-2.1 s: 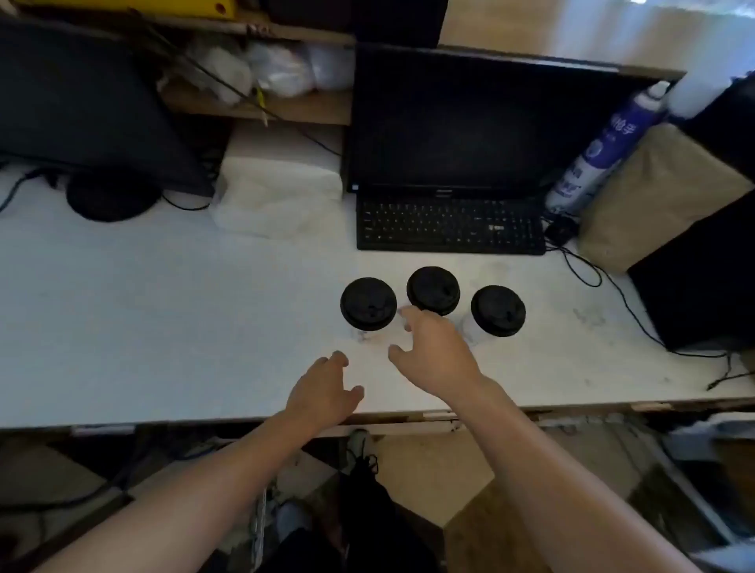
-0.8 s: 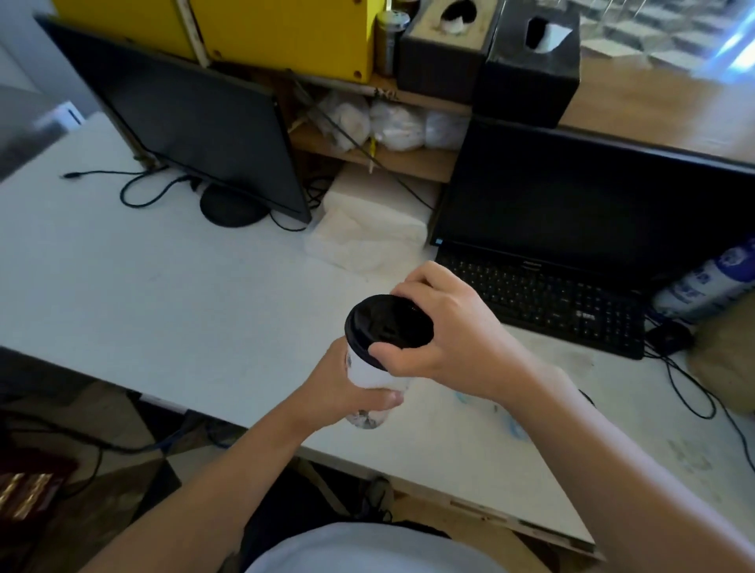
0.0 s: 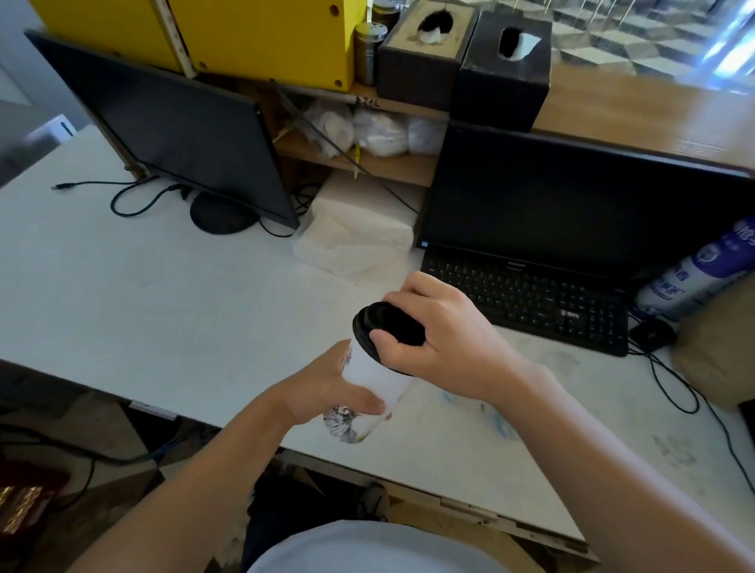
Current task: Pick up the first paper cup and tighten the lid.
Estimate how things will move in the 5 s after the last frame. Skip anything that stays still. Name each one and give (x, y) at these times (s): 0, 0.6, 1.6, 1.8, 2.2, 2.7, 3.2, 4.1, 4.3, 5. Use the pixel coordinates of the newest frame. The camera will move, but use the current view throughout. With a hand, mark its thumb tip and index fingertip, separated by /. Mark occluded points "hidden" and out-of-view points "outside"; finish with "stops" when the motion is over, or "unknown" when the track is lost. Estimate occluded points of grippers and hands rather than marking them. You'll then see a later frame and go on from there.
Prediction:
white paper cup with black lid and blue base: (377, 369) (378, 353) (372, 382) (369, 386) (350, 400) (337, 415) (361, 381) (349, 384) (352, 388) (355, 388)
left hand: (386, 406)/(405, 368) (390, 388)/(374, 327) (394, 417)/(392, 351) (384, 419)/(395, 350) (359, 437)/(385, 364) (359, 441)/(385, 388) (386, 424)/(379, 345) (360, 433)/(363, 353) (365, 437)/(372, 360) (362, 435)/(378, 386)
right hand: (374, 329)/(391, 331) (378, 310)/(398, 333) (356, 377)/(387, 357) (359, 387)/(366, 326) (354, 389)/(354, 332) (349, 374)/(351, 342) (385, 332)/(388, 327) (345, 372)/(359, 325) (348, 378)/(365, 332) (351, 375)/(349, 320)

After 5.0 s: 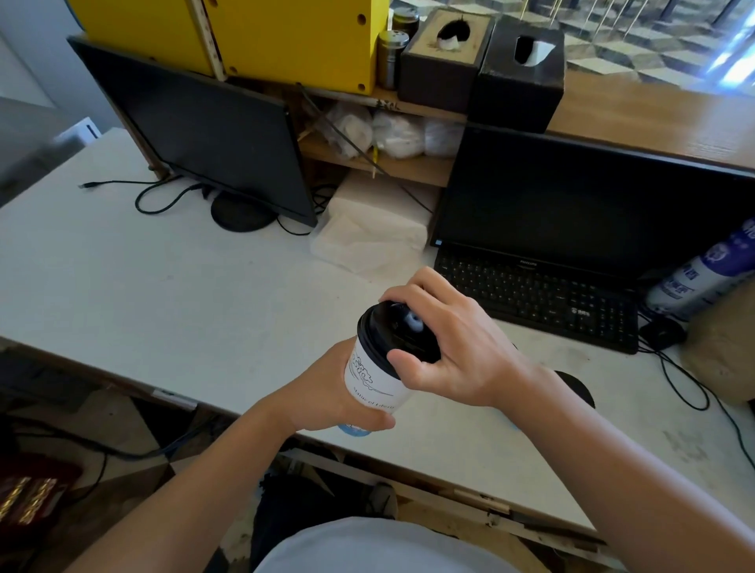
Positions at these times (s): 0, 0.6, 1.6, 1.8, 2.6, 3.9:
white paper cup with black lid and blue base: (385, 364) (393, 323) (381, 348) (380, 349) (382, 343) (375, 344)
left hand: (388, 413)/(404, 366) (400, 353)/(382, 299) (355, 328)/(379, 323) (351, 331)/(376, 332) (358, 330)/(368, 318) (345, 328)/(358, 330)
right hand: (386, 348)/(379, 302) (423, 309)/(397, 310) (409, 338)/(392, 338) (409, 336)/(392, 337) (410, 328)/(402, 332) (406, 332)/(392, 335)

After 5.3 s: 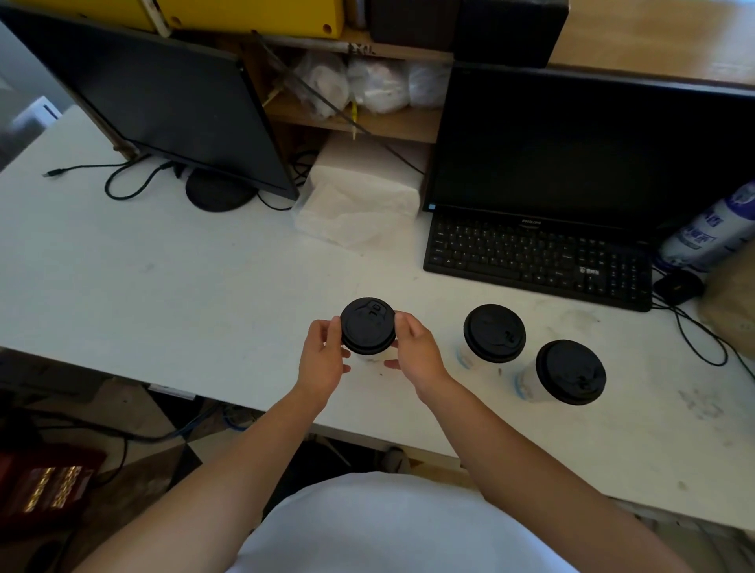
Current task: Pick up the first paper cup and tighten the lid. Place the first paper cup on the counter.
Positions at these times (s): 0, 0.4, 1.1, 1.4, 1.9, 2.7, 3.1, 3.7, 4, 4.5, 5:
white paper cup with black lid and blue base: (368, 330) (368, 329) (348, 345) (352, 357) (359, 345) (363, 299) (370, 223) (370, 245) (373, 245) (342, 273) (342, 316)
left hand: (334, 316)/(340, 330) (335, 316)/(341, 321) (321, 310)/(341, 317) (347, 313)/(357, 327) (311, 303)/(319, 311) (307, 356)/(281, 321) (304, 355)/(278, 322) (303, 356)/(279, 324) (303, 355)/(278, 322) (303, 355)/(277, 321) (314, 351)/(293, 323)
right hand: (400, 314)/(384, 314) (401, 319)/(394, 330) (362, 350)/(357, 321) (360, 385)/(354, 323) (358, 383)/(362, 321) (373, 328)/(357, 265) (380, 256)/(336, 193) (354, 269)/(353, 233) (359, 273)/(354, 233) (333, 315)/(365, 251) (319, 344)/(364, 298)

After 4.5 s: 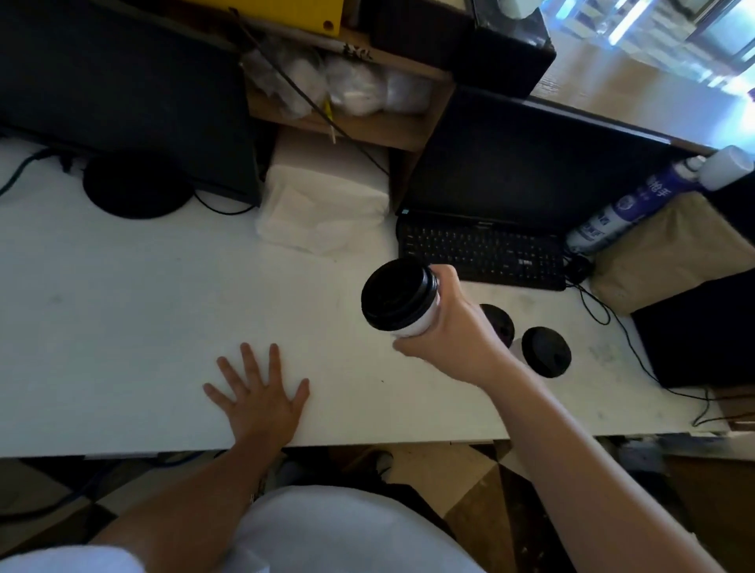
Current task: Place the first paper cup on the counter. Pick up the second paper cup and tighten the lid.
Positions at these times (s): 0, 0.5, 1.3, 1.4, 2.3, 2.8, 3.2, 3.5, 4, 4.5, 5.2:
white paper cup with black lid and blue base: (403, 304) (386, 340) (518, 233) (543, 215) (629, 46) (590, 45) (591, 51) stops
white paper cup with black lid and green mark: (495, 326) (495, 326) (495, 326) (495, 326) (495, 326) (495, 326) (495, 326) (495, 326) (495, 326) (480, 329) (437, 359)
left hand: (304, 379)/(265, 347) (318, 372)/(281, 345) (518, 265)/(521, 221) (539, 249)/(550, 202) (613, 83)/(626, 39) (577, 79)/(581, 37) (595, 85)/(571, 29) (614, 151)/(611, 116) (453, 318)/(461, 285) (496, 360)/(469, 317) (465, 385)/(456, 352)
right hand: (396, 346)/(416, 278) (366, 373)/(399, 319) (532, 265)/(539, 205) (555, 243)/(562, 184) (640, 74)/(652, 30) (603, 69)/(608, 31) (637, 65)/(645, 35) (611, 152)/(604, 138) (510, 321)/(494, 286) (489, 326)/(486, 305) (465, 306)/(451, 317)

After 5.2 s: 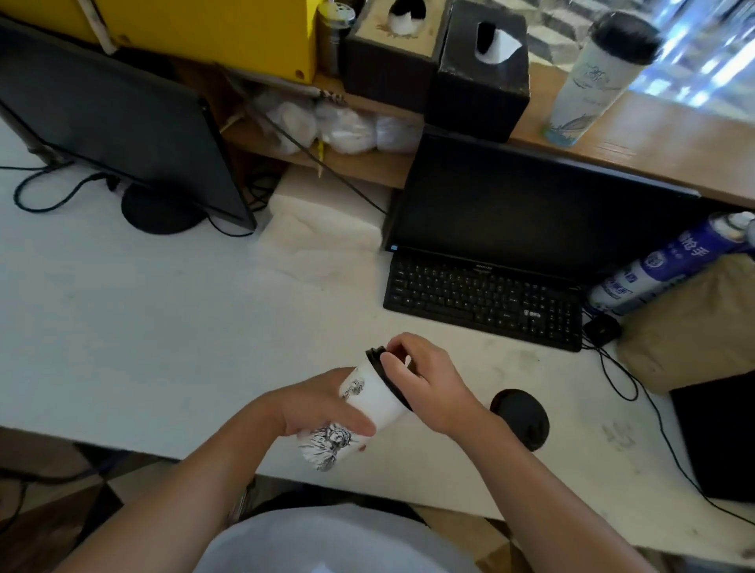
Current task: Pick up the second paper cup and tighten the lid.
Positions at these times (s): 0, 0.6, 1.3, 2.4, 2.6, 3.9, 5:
white paper cup with black lid and green mark: (360, 405) (337, 412) (336, 419) (317, 422) (311, 422) (289, 406) (320, 376)
left hand: (375, 439)/(389, 401) (341, 454)/(345, 388) (356, 455)/(366, 393) (320, 467)/(351, 402) (321, 463)/(345, 391) (301, 445)/(326, 371) (318, 426)/(334, 348)
right hand: (386, 352)/(384, 362) (346, 369)/(364, 390) (352, 368)/(367, 363) (385, 368)/(358, 358) (334, 378)/(338, 353) (259, 450)/(298, 347) (307, 413)/(359, 341)

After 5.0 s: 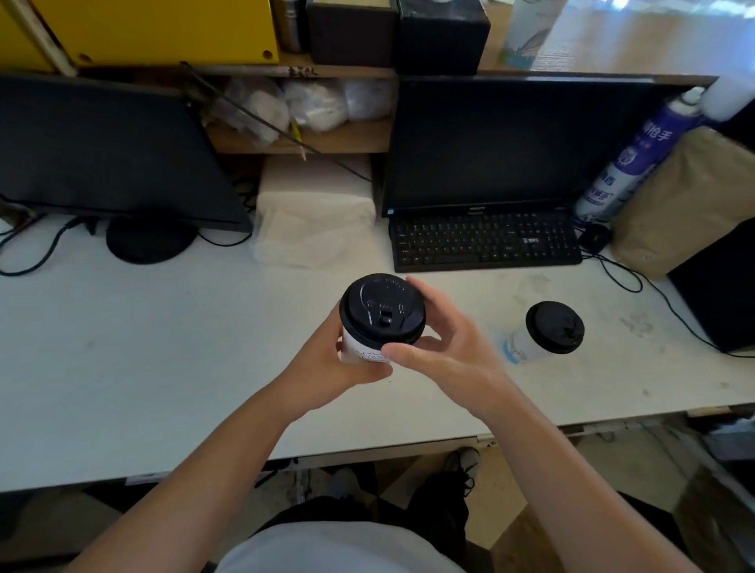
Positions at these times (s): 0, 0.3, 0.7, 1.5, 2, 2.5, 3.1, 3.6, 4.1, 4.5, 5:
white paper cup with black lid and green mark: (380, 320) (382, 337) (378, 342) (373, 345) (372, 345) (374, 345) (371, 345) stops
left hand: (391, 366)/(383, 295) (357, 336)/(378, 309) (349, 331)/(368, 320) (340, 330)/(358, 327) (344, 332)/(355, 324) (344, 338)/(359, 320) (341, 330)/(340, 337) (339, 331)/(345, 320) (341, 333)/(356, 314) (341, 326)/(343, 339) (333, 329)/(340, 335)
right hand: (382, 352)/(404, 281) (383, 361)/(403, 302) (400, 342)/(396, 321) (402, 330)/(380, 335) (404, 329)/(389, 333) (405, 336)/(396, 342) (402, 330)/(388, 334) (404, 328)/(390, 332) (402, 324)/(393, 325) (404, 342)/(388, 338) (398, 335)/(384, 337)

